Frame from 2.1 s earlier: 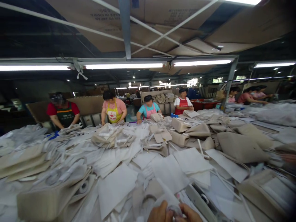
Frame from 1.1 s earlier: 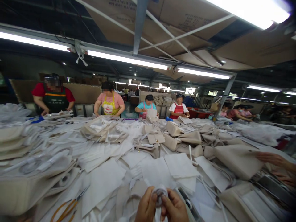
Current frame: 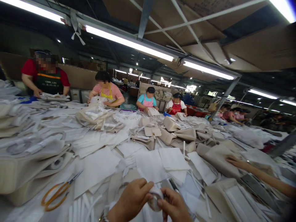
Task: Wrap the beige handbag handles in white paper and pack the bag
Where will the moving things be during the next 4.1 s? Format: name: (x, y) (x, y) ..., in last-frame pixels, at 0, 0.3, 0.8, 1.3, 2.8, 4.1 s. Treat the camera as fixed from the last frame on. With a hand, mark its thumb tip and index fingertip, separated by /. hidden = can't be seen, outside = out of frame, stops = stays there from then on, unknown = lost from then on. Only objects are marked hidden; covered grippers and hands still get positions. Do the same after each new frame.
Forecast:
small coiled roll in clear wrap: (156, 197) (155, 188) (153, 189) (150, 174) (144, 169) (144, 174)
left hand: (152, 199)/(154, 190) (150, 184)/(152, 190) (150, 191)/(146, 193) (148, 171)/(152, 169) (139, 167)/(144, 170) (141, 177)/(142, 180)
right hand: (159, 203)/(156, 202) (159, 189)/(157, 186) (152, 196)/(152, 186) (152, 175)/(153, 173) (144, 168)/(145, 169) (146, 170)/(147, 173)

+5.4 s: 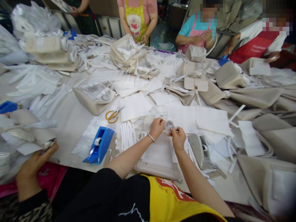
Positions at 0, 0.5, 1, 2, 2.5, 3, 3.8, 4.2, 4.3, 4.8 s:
small coiled roll in clear wrap: (169, 126) (168, 133) hidden hidden hidden hidden hidden hidden hidden hidden
left hand: (166, 122)/(166, 122) (169, 130)/(166, 132) (167, 143)/(168, 144) (165, 140)/(162, 140) (167, 140)/(162, 139) (167, 140)/(162, 140) (163, 144)/(162, 143) (171, 143)/(166, 144) stops
right hand: (172, 128)/(173, 127) (169, 135)/(169, 130) (168, 139)/(172, 139) (168, 144)/(168, 140) (171, 149)/(174, 149) (168, 149)/(173, 149) (166, 146)/(166, 145) (169, 143)/(170, 142) (168, 147)/(169, 143) (190, 161)/(188, 157)

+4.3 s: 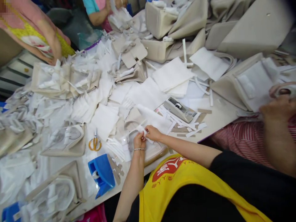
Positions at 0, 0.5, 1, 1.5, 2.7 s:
small cardboard strip: hidden hidden (171, 118) (152, 122) (146, 126)
right hand: (145, 135)/(145, 131) (175, 127)/(173, 125) (177, 120)/(174, 120) (157, 125)/(154, 124) (148, 128)/(149, 130)

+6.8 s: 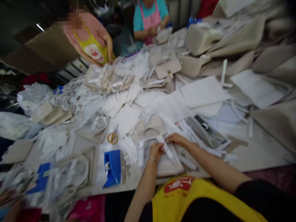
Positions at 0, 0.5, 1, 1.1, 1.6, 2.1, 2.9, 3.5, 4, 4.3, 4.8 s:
small cardboard strip: (165, 137) (166, 139) (170, 143) (168, 142) (165, 146) hidden hidden hidden hidden hidden hidden
right hand: (167, 140)/(166, 141) (166, 144)/(165, 145) (170, 142)/(168, 143) (169, 144)/(168, 144) (165, 145)/(167, 146) (162, 147)/(164, 148) (159, 149)/(162, 150) (162, 148)/(162, 151) (162, 150)/(160, 151) stops

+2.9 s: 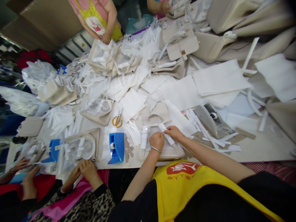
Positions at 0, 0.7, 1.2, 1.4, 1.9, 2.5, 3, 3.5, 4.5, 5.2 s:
piece of clear tape: hidden hidden hidden hidden hidden hidden hidden hidden (226, 139) (169, 129)
left hand: (163, 133)/(162, 137) (166, 132)/(165, 136) (164, 133)/(165, 136) (164, 133)/(164, 137) (165, 134)/(165, 137) (167, 131)/(163, 133) (169, 130)/(166, 132) stops
right hand: (164, 132)/(166, 133) (166, 132)/(166, 134) (166, 133)/(164, 134) (167, 133)/(164, 134) (168, 134)/(165, 134) (168, 132)/(166, 133) (176, 131)/(174, 129) (226, 125)/(227, 126) (226, 139)/(225, 141) (171, 130)/(174, 131)

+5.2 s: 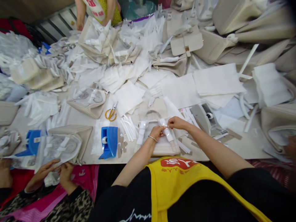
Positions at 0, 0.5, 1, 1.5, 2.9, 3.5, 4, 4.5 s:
beige handbag with white-wrapped handles: (158, 136) (158, 136) (158, 136) (158, 136) (154, 140) stops
right hand: (168, 127)/(171, 128) (169, 127)/(172, 128) (166, 127)/(167, 123) (175, 124)/(172, 123) unknown

